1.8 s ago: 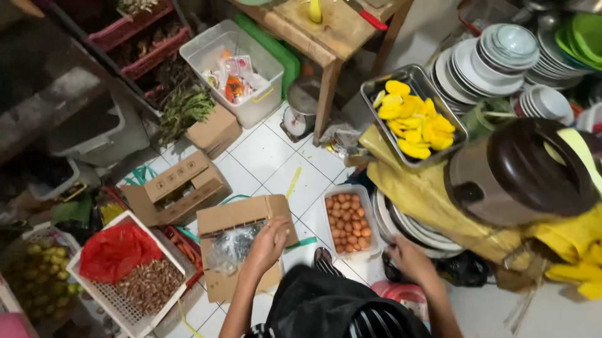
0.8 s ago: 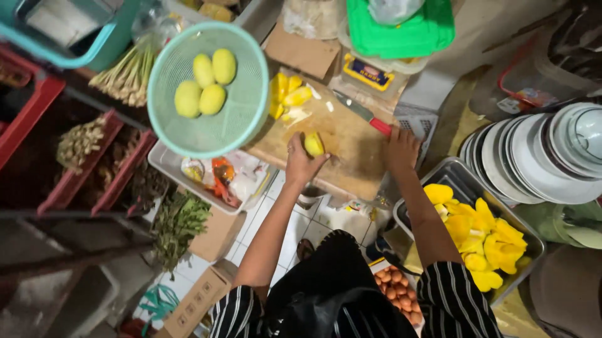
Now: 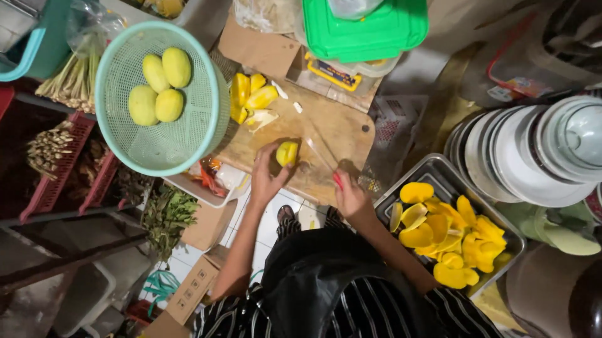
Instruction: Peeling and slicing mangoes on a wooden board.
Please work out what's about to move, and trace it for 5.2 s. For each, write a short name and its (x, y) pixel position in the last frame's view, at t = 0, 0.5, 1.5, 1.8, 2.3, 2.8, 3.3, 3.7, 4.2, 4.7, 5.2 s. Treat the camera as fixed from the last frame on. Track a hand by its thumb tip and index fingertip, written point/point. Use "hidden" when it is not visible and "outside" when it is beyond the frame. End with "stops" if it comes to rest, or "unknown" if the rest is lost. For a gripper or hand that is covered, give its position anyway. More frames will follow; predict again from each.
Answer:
red-handled knife: (325, 158) (304, 175) (290, 155) (295, 155) (295, 159) (298, 154) (313, 153) (313, 173) (297, 169) (291, 160) (293, 160)
left hand: (292, 166)/(279, 144) (290, 157)/(289, 153) (287, 157)/(287, 153) (288, 157)/(287, 155) (289, 158)/(287, 156) (289, 160)/(288, 157) (293, 170)/(285, 152) (293, 163)/(288, 152) (288, 158)/(285, 153) stops
right hand: (336, 187)/(335, 171) (314, 202)/(324, 197) (303, 187)/(308, 182) (306, 186)/(313, 180) (305, 185)/(311, 180) (307, 179)/(316, 169) (318, 179)/(324, 175) (322, 195)/(327, 187) (328, 207)/(308, 183) (314, 194)/(298, 176) (314, 197)/(299, 180)

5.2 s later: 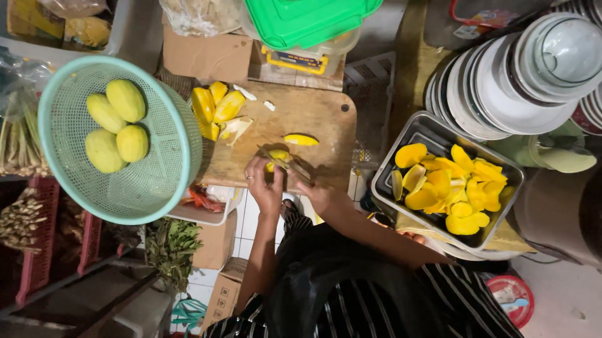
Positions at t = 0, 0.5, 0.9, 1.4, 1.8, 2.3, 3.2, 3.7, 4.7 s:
red-handled knife: (282, 163) (288, 166) (291, 164) (295, 162) (299, 161) (316, 151) (300, 167) (294, 168) (291, 165)
short mango slice: hidden hidden hidden hidden (282, 144) (279, 122) stops
left hand: (277, 165)/(271, 161) (278, 165)/(271, 161) (278, 165)/(271, 162) (278, 164)/(271, 162) (278, 163)/(272, 160) (290, 162)/(268, 149) (280, 158)/(277, 155) stops
right hand: (314, 193)/(294, 181) (324, 192)/(307, 180) (320, 186)/(304, 178) (318, 195)/(309, 173) (310, 188)/(307, 161) (332, 172)/(328, 146) (320, 194)/(308, 173) (323, 201)/(304, 181) (317, 189)/(304, 177)

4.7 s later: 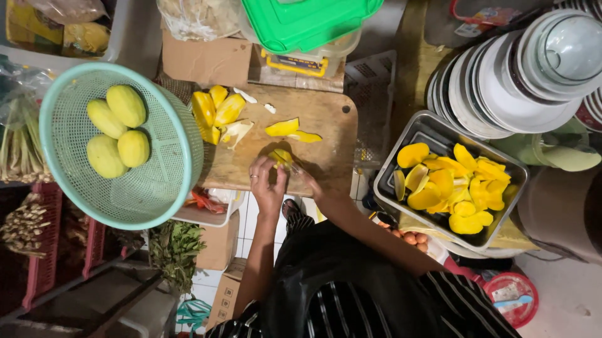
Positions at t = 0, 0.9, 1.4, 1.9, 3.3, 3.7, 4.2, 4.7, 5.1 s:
red-handled knife: (293, 169) (291, 162) (310, 149) (292, 162) (295, 159) (288, 175) (279, 158) (285, 164) (283, 164)
peeled mango piece with seed: (280, 158) (258, 140) (274, 135) (274, 168) (279, 157) (279, 157) (282, 157) stops
broad mango slice: hidden (284, 141) (302, 130) (301, 125) stops
left hand: (281, 165)/(278, 162) (275, 154)/(248, 140) (281, 149)/(268, 121) (271, 151)/(275, 161) (279, 164)/(280, 163) stops
right hand: (319, 193)/(306, 181) (313, 182)/(298, 166) (329, 174)/(317, 153) (315, 189)/(300, 170) (308, 186)/(293, 168) (314, 211)/(299, 185) (302, 196)/(287, 171) (298, 203)/(288, 168) (306, 183)/(288, 171)

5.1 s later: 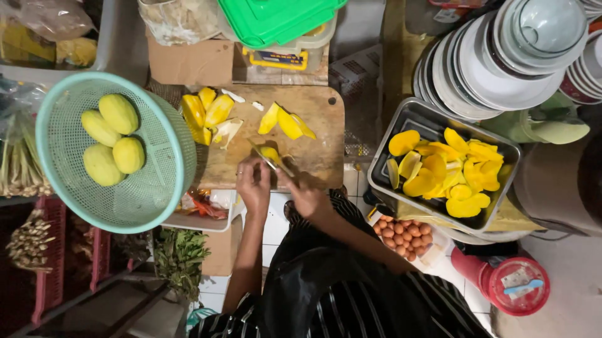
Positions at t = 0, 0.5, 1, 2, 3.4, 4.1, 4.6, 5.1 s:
red-handled knife: (267, 161) (269, 163) (269, 163) (272, 163) (279, 162) (277, 174) (270, 175) (269, 170)
peeled mango piece with seed: (269, 156) (262, 152) (266, 154) (270, 154) (267, 156) (245, 163) stops
left hand: (262, 163)/(264, 162) (259, 160)/(260, 163) (264, 162)/(264, 164) (266, 162)/(265, 162) (262, 161)/(262, 164) (248, 157)/(232, 156) stops
right hand: (292, 178)/(273, 167) (298, 197)/(281, 175) (289, 188)/(268, 165) (289, 197)/(274, 167) (290, 197)/(287, 178) (293, 197)/(281, 184) (301, 204)/(281, 186) (288, 195)/(275, 180)

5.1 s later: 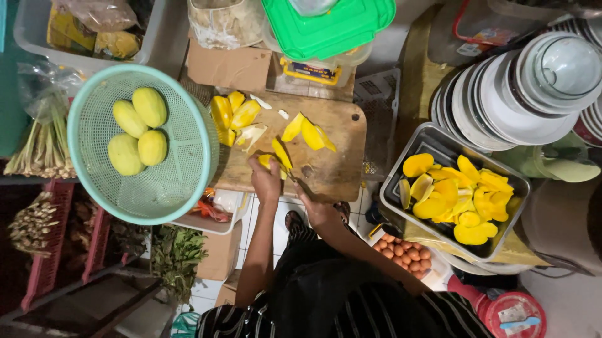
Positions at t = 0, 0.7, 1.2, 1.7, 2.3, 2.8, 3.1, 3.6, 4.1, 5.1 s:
red-handled knife: (289, 173) (300, 159) (306, 158) (309, 172) (323, 165) (293, 189) (283, 193) (285, 189) (286, 182) (288, 170)
peeled mango piece with seed: (269, 163) (272, 165) (280, 152) (290, 163) (293, 164) (293, 165) (293, 168) (292, 169) (289, 167) (298, 165)
curved mango slice: (281, 153) (289, 135) stops
left hand: (272, 156)/(258, 153) (268, 156)/(258, 152) (285, 159)/(274, 149) (285, 174)/(272, 164) (302, 167)/(285, 150) (278, 156)/(280, 159) (275, 157)/(276, 153) (274, 160)/(276, 158) (274, 157)/(275, 155) (285, 152)/(284, 148)
right hand: (303, 199)/(294, 183) (311, 189)/(302, 168) (318, 187)/(312, 164) (324, 197)/(315, 177) (329, 193)/(338, 169) (313, 206)/(313, 177) (298, 208)/(302, 171) (299, 203)/(300, 168) (301, 196)/(299, 164) (313, 182)/(307, 152)

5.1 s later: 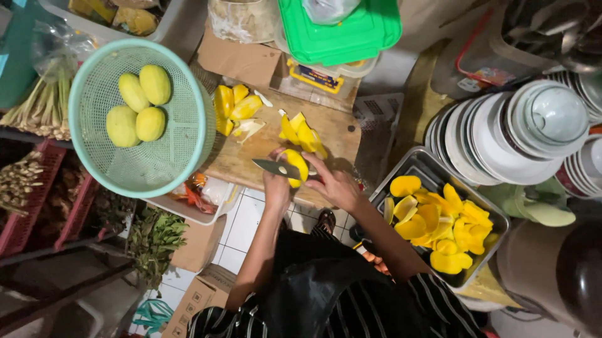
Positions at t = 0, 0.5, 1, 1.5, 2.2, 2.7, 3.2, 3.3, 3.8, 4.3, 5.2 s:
red-handled knife: (284, 170) (277, 156) (270, 164) (275, 158) (285, 147) (311, 139) (323, 141) (307, 140) (259, 129) (252, 129) (263, 134)
peeled mango piece with seed: (294, 166) (288, 159) (277, 158) (289, 163) (300, 166) (259, 139) (247, 139) (247, 139) (247, 139) (249, 138) hidden
left hand: (284, 152)/(283, 148) (274, 152)/(273, 146) (264, 146)/(267, 146) (268, 149)/(276, 150) (287, 155)/(291, 160) (269, 140)/(258, 135) (282, 154)/(282, 154) (282, 160)/(284, 156) (246, 169)/(248, 164) (249, 148)/(242, 129) (253, 136)/(255, 127)
right hand: (307, 184)/(305, 155) (293, 175)/(293, 148) (297, 172)/(291, 144) (303, 176)/(299, 146) (304, 172)/(304, 144) (308, 151)/(314, 149) (331, 170)/(343, 155) (320, 170)/(329, 137) (273, 159)/(274, 140) (269, 152)/(271, 118) (281, 158)/(279, 122)

